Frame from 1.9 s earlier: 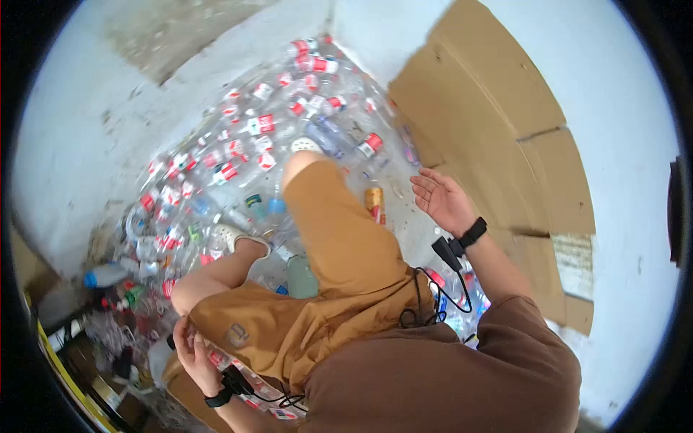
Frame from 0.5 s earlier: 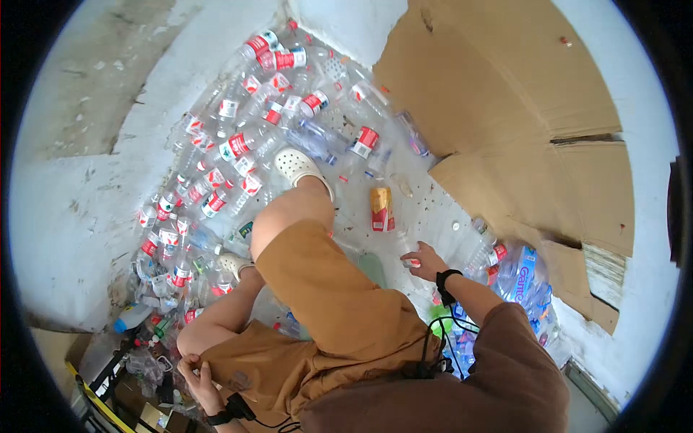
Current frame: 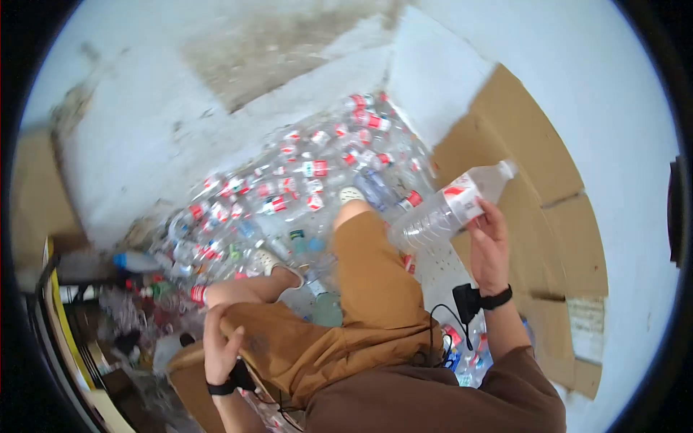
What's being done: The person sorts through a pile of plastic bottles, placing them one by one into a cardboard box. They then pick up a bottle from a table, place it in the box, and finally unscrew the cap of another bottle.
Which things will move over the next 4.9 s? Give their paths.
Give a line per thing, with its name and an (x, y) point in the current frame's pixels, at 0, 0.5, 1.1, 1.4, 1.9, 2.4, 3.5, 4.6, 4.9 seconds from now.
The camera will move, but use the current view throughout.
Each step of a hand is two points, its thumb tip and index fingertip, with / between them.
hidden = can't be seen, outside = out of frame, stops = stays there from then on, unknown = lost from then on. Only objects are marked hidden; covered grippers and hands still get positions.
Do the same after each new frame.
clear bottle with red-white label and white cap: (453, 206) (211, 359) (227, 395) (220, 387) hidden hidden hidden hidden hidden
large clear water jug with red label and red handle: (461, 333) (461, 333) (461, 333) (461, 333) (461, 333) (461, 333) (449, 309) (448, 297) (453, 281)
left hand: (241, 332)/(226, 308) (242, 388)/(201, 357) (233, 403)/(215, 401) (225, 394)/(207, 393) (217, 357)/(203, 340) (235, 322)/(225, 306) (229, 319)/(218, 305) (231, 319)/(221, 305) (242, 317)/(229, 302)
right hand: (475, 233)/(479, 202) (259, 387)/(229, 365) (295, 313)/(283, 293) (309, 306)/(299, 285) (399, 262)/(390, 243) (509, 306)/(503, 304) (431, 311)/(436, 318) (412, 292)/(416, 288) (436, 286)/(433, 280)

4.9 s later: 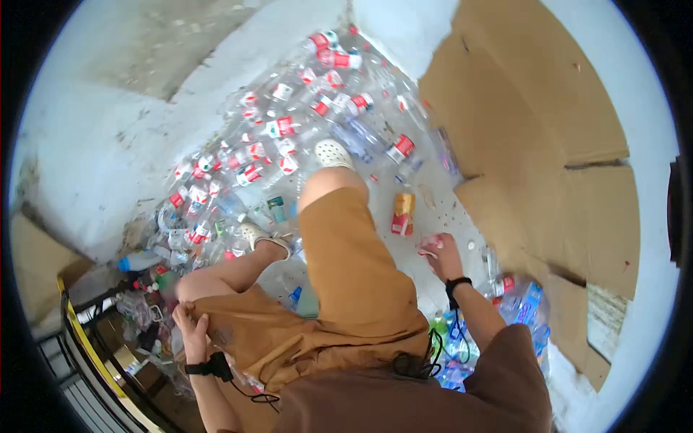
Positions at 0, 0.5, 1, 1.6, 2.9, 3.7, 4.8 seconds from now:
large clear water jug with red label and red handle: (453, 249) (452, 152) (189, 310) (219, 359) (246, 365) (251, 369) (251, 369)
left hand: (206, 319)/(191, 306) (202, 331)/(186, 315) (198, 383)/(153, 375) (227, 407)/(200, 411) (205, 391)/(195, 391) outside outside
right hand: (430, 257)/(426, 250) (550, 245)/(574, 211) (151, 339)/(132, 308) (165, 377)/(149, 368) (201, 345)/(195, 338) (197, 317)/(198, 304) (207, 322)/(204, 310)

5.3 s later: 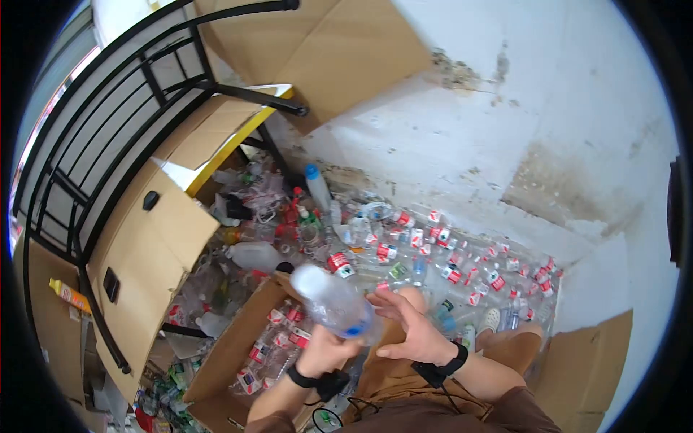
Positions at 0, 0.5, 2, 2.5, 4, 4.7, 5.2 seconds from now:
blue-label drinking water bottle: (339, 306) (470, 356) (469, 355) (547, 368) hidden hidden (638, 351)
small white bottle cap: (306, 279) (487, 350) (490, 341) (432, 335) hidden hidden (426, 336)
left hand: (368, 342)/(361, 307) (462, 365)/(472, 327) (462, 351)/(476, 337) (415, 334)/(418, 325) (421, 334)/(424, 326) (428, 334)/(428, 333) (411, 333)/(414, 323)
right hand: (378, 351)/(377, 293) (458, 378)/(474, 339) (454, 372)/(471, 343) (532, 378)/(572, 334) unknown

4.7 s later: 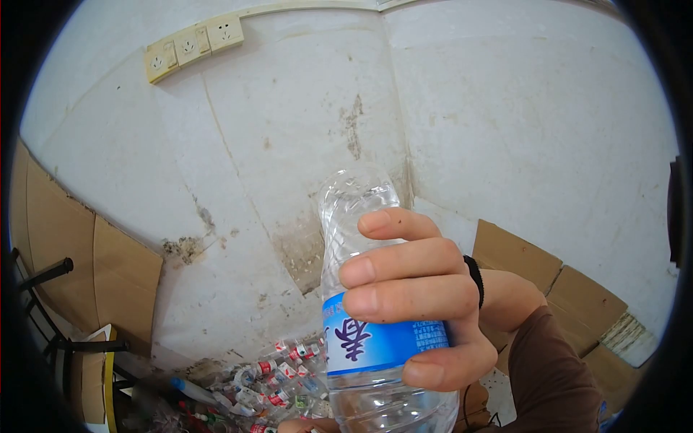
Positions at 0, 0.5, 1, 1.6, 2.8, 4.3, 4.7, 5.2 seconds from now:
blue-label drinking water bottle: (380, 323) (369, 348) (385, 382) (413, 384) (400, 388) (387, 391) (370, 389) (364, 355)
small white bottle cap: hidden outside outside (315, 431) (302, 432) stops
left hand: outside/(315, 432) outside/(310, 432) outside/(310, 428) outside/(311, 427) outside/(295, 427) stops
right hand: (358, 358)/(404, 376) (359, 357)/(359, 355) (378, 395)/(366, 354) (406, 412)/(404, 365) (395, 414)/(389, 370) (382, 412)/(370, 372) (368, 397)/(353, 376) (356, 364)/(350, 356)

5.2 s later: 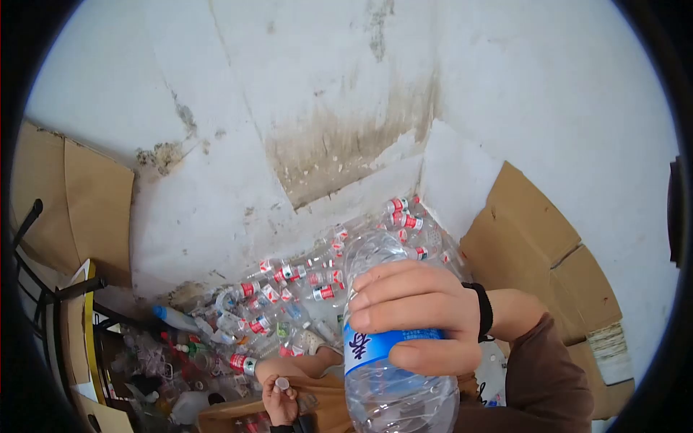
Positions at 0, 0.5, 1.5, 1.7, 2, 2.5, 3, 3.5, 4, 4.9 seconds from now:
blue-label drinking water bottle: (395, 344) (440, 349) (464, 373) (464, 372) (435, 359) (372, 368) (340, 387) (348, 380) (350, 383) (319, 371)
small white bottle cap: (281, 384) (282, 384) (281, 382) (281, 383) (283, 384) (283, 385) (299, 387) (322, 388) (326, 391) (314, 337)
left hand: (276, 388)/(275, 377) (278, 386)/(275, 374) (279, 385)/(276, 375) (278, 386)/(276, 375) (279, 386)/(278, 377) (279, 387)/(277, 376) (319, 397)/(309, 380) (332, 401)/(322, 383) (333, 399)/(322, 381) (349, 402)/(317, 370)
right hand: (378, 354)/(376, 349) (406, 362)/(435, 396) (407, 379)/outside (407, 381)/outside (396, 358)/(415, 382) (373, 391)/(350, 335) (355, 394)/(340, 361) (360, 395)/(344, 362) (363, 396)/(346, 367) (309, 405)/(300, 356)

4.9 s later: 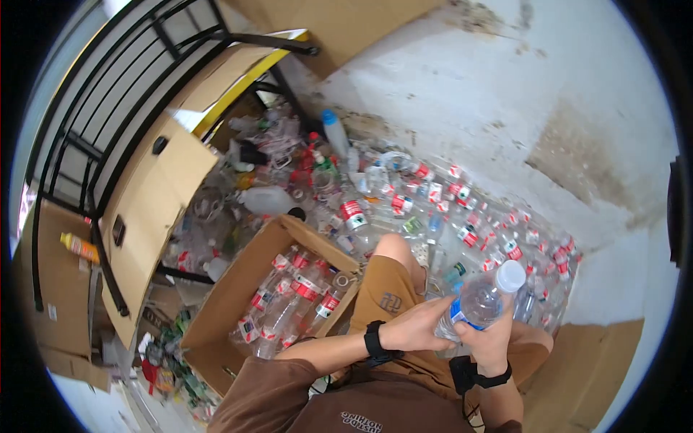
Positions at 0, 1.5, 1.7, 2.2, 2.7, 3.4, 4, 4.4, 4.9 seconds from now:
blue-label drinking water bottle: (478, 303) (115, 175) (113, 176) (112, 170) hidden hidden hidden hidden hidden
small white bottle cap: (510, 276) (92, 161) (93, 160) (92, 152) hidden hidden hidden hidden hidden
clear bottle with red cap and red, white and blue picture label: hidden hidden hidden hidden (527, 333) (527, 333) (527, 333) (519, 339) (503, 305)
left hand: (449, 345)/(462, 297) (132, 169)/(127, 166) (133, 174)/(131, 173) (134, 172)/(138, 178) unknown
right hand: (455, 325)/(487, 278) (467, 296)/(470, 286) (457, 293)/(462, 282) (459, 296)/(465, 285) unknown

